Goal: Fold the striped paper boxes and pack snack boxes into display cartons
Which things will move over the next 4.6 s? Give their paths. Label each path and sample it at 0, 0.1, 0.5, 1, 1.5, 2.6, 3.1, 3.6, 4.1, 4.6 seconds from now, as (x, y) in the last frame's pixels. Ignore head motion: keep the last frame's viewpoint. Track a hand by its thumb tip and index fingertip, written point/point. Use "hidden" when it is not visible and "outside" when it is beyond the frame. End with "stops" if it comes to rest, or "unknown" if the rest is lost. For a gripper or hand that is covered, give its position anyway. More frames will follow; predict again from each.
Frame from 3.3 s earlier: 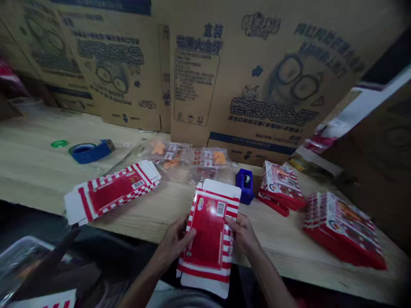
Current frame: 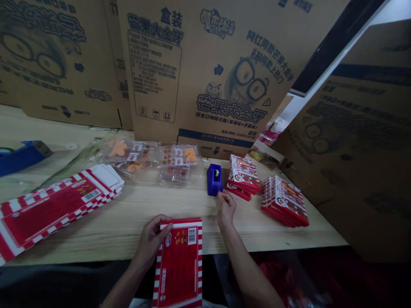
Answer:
red and white striped paper box: (179, 265) (178, 265) (172, 257) (145, 275) (150, 273) (151, 222) (153, 223) (155, 223) stops
clear plastic snack packet: (179, 156) (179, 156) (179, 156) (179, 156) (179, 156) hidden (220, 188) (207, 221) (202, 218) hidden
left hand: (173, 224)/(172, 222) (172, 224)/(173, 221) (169, 211)/(168, 208) (176, 224)/(175, 222) (176, 226)/(176, 225) (143, 249)/(155, 204) (152, 246)/(160, 206) (158, 244)/(164, 205) (157, 250)/(165, 209) (163, 245)/(166, 205)
right hand: (219, 193)/(215, 196) (219, 195)/(216, 197) (215, 197)/(214, 201) (179, 229)/(187, 229) (180, 231)/(183, 229) unknown

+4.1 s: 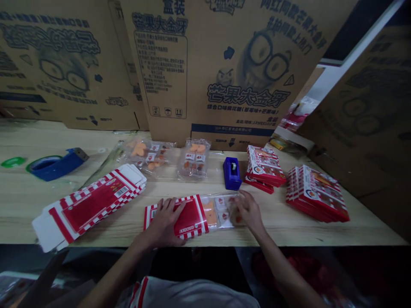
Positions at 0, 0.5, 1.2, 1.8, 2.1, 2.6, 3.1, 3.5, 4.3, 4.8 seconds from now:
red and white striped paper box: (179, 217) (179, 216) (209, 254) (211, 261) (210, 263) (210, 263) (209, 265) (211, 262) (208, 261) (210, 269)
left hand: (181, 240)/(185, 203) (186, 236)/(186, 199) (197, 237)/(189, 208) (198, 225)/(197, 229) (197, 225)/(195, 212) (200, 220)/(200, 222) (199, 225)/(200, 228) (197, 225)/(197, 226) (197, 221)/(194, 222) (203, 224)/(199, 225)
right hand: (236, 198)/(235, 191) (207, 217)/(210, 208) (222, 225)/(224, 209) (223, 222)/(227, 222) (221, 224)/(219, 223) (219, 218)/(220, 217) (220, 224)/(221, 227) (240, 188)/(241, 185) unknown

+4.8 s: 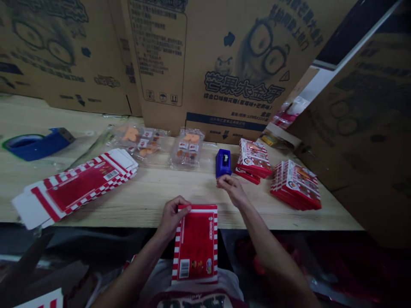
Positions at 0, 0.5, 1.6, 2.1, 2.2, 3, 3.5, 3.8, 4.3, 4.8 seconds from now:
red and white striped paper box: (196, 243) (198, 245) (199, 210) (271, 152) (270, 151) (259, 154) stops
red and white striped paper box: (80, 186) (80, 186) (80, 186) (116, 191) (123, 193) (170, 200) (199, 202) (194, 209) (189, 224) (188, 227)
left hand: (192, 207)/(189, 208) (195, 208)/(192, 209) (209, 251)/(222, 222) unknown
right hand: (219, 181)/(220, 184) (200, 212)/(203, 207) (223, 197)/(213, 194) (289, 163)/(287, 158) (286, 159)/(285, 157) (177, 208)/(173, 194) (207, 194)/(205, 190) (205, 194)/(203, 190) (206, 193)/(205, 183) (205, 191)/(203, 182)

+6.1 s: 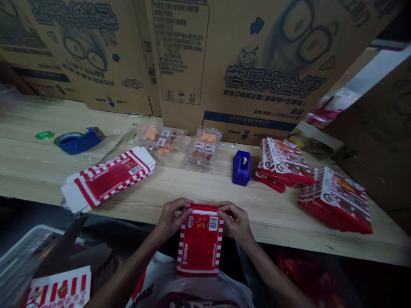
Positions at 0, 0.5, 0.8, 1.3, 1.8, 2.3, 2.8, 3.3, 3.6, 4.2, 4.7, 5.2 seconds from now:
red and white striped paper box: (201, 241) (197, 229) (189, 228) (174, 226) (170, 239) (174, 241) (180, 214) (176, 213) (179, 212) (183, 202) (186, 204) (189, 205)
clear plastic snack packet: (205, 147) (205, 147) (205, 147) (205, 147) (205, 147) (205, 147) (205, 147) (205, 147) (221, 162) (239, 217) (232, 207) hidden
left hand: (191, 210)/(191, 211) (189, 195)/(188, 189) (184, 194)/(184, 190) (186, 186)/(185, 186) (198, 202)/(198, 202) (200, 204)/(199, 203) (156, 187)/(152, 184) (171, 246)/(189, 199) (176, 234)/(194, 196) (192, 218)/(197, 185) (194, 226)/(198, 191) (198, 224)/(200, 189)
right hand: (218, 211)/(218, 213) (249, 177)/(249, 175) (247, 170)/(242, 173) (244, 183)/(242, 188) (206, 213)/(209, 215) (200, 212)/(202, 209) (208, 172)/(208, 173) (216, 137)/(218, 137) (234, 151)/(236, 155) (229, 200)/(220, 192) (250, 197)/(252, 189) (216, 213)/(220, 202)

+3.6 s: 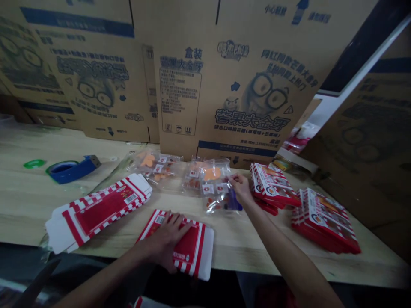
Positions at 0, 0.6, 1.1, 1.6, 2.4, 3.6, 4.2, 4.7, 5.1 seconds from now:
red and white striped paper box: (177, 242) (181, 230) (184, 233) (187, 233) (199, 276) (193, 290) (192, 291) (196, 283) (196, 282)
clear plastic snack packet: (216, 187) (239, 245) (231, 233) hidden hidden hidden hidden hidden hidden
left hand: (174, 271)/(192, 223) (191, 250)/(195, 211) (193, 259)/(196, 217) (198, 256)/(198, 215) (195, 246)/(191, 222) (182, 238)/(183, 242) (186, 246)/(189, 239) (189, 238)/(186, 242) (191, 237)/(189, 240)
right hand: (227, 175)/(230, 179) (227, 225)/(218, 217) (247, 221)/(248, 212) (215, 241)/(218, 228) (218, 238)/(217, 228) (207, 240)/(208, 235) (209, 245)/(209, 244) (242, 198)/(243, 199) (240, 194)/(240, 197)

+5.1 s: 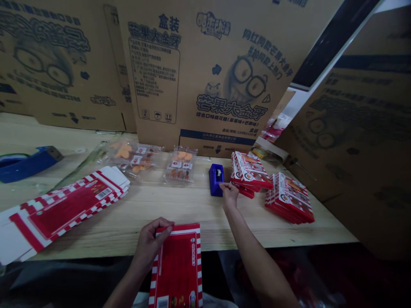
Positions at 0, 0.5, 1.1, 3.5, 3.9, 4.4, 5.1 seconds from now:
red and white striped paper box: (177, 268) (178, 269) (185, 273) hidden (298, 187) (300, 191) (300, 191)
red and white striped paper box: (66, 210) (66, 210) (66, 210) hidden hidden hidden (162, 210)
left hand: (172, 227)/(170, 230) (172, 225)/(171, 228) (187, 226)/(186, 229) unknown

